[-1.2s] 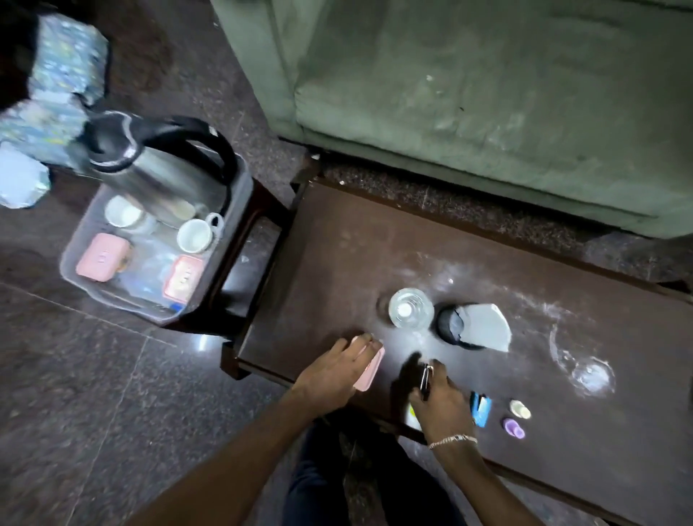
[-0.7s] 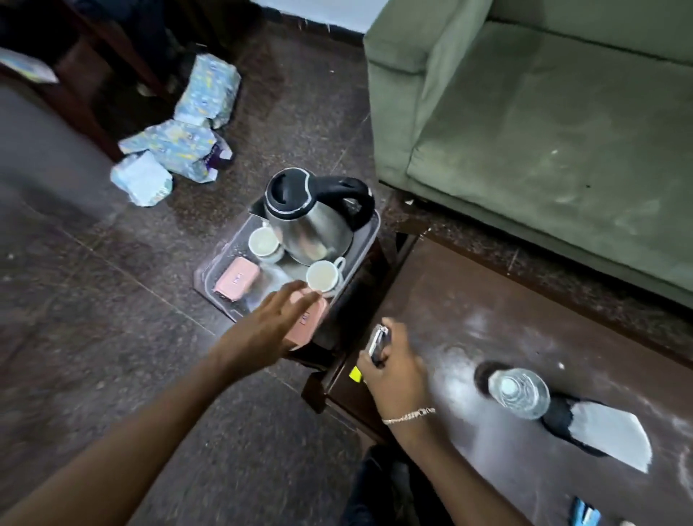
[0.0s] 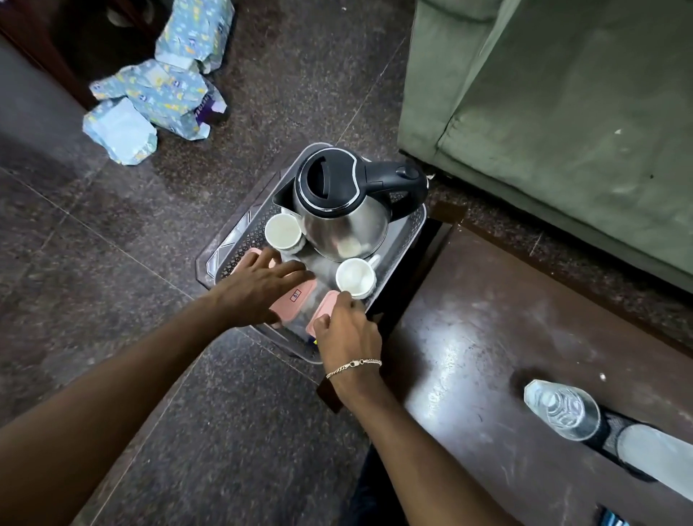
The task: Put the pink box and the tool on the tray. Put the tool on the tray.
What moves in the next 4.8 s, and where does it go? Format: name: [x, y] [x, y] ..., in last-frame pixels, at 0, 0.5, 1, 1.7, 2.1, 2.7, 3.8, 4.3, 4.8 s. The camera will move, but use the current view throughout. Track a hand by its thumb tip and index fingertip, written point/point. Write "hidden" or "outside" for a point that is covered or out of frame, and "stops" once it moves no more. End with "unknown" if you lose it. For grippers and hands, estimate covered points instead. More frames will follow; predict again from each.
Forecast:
metal tool with yellow tips: [363, 345] [325, 327] [333, 325] stops
small blue stapler: [614, 519] [614, 519] [614, 519] [614, 519] [614, 519] [608, 523] [322, 333] [281, 292] [280, 290]
small purple bottle: outside outside outside outside outside outside [384, 343] [309, 283] [301, 280]
left hand: [279, 327]/[313, 271] [275, 331]/[314, 267] [353, 363]/[373, 284] outside/[580, 475] outside/[592, 484] outside/[595, 517] [328, 346]/[312, 340] [288, 299]/[269, 297] [294, 298]/[262, 297]
right hand: [323, 316]/[340, 303] [328, 308]/[348, 305] [381, 346]/[402, 336] [595, 523]/[617, 514] outside outside [385, 354]/[388, 345] [308, 289]/[312, 281] [304, 292]/[305, 269]

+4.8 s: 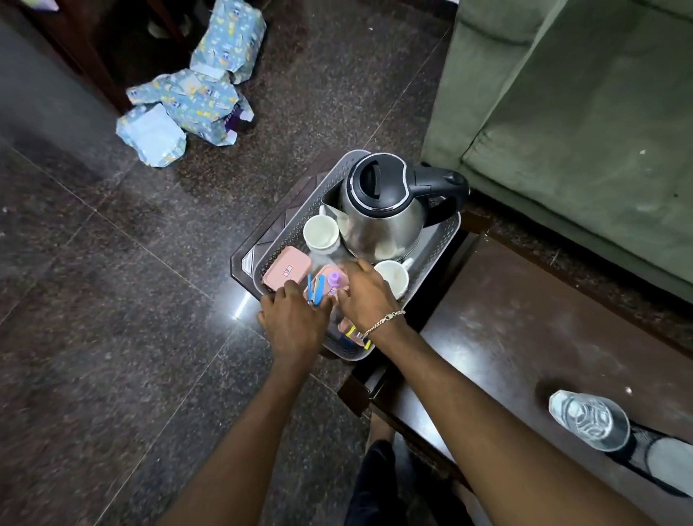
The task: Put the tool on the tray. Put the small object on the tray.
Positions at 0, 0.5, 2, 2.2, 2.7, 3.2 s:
small cream-capped bottle: outside outside outside [627, 507] [497, 387] [318, 280]
left hand: [330, 296]/[298, 294] [453, 373]/[445, 335] outside/[660, 521] [625, 514]/[630, 493] [493, 397]/[495, 382] [312, 297]/[307, 279]
right hand: [341, 291]/[342, 268] [467, 379]/[476, 356] outside [634, 519]/[638, 506] [502, 402]/[506, 386] [321, 290]/[320, 275]

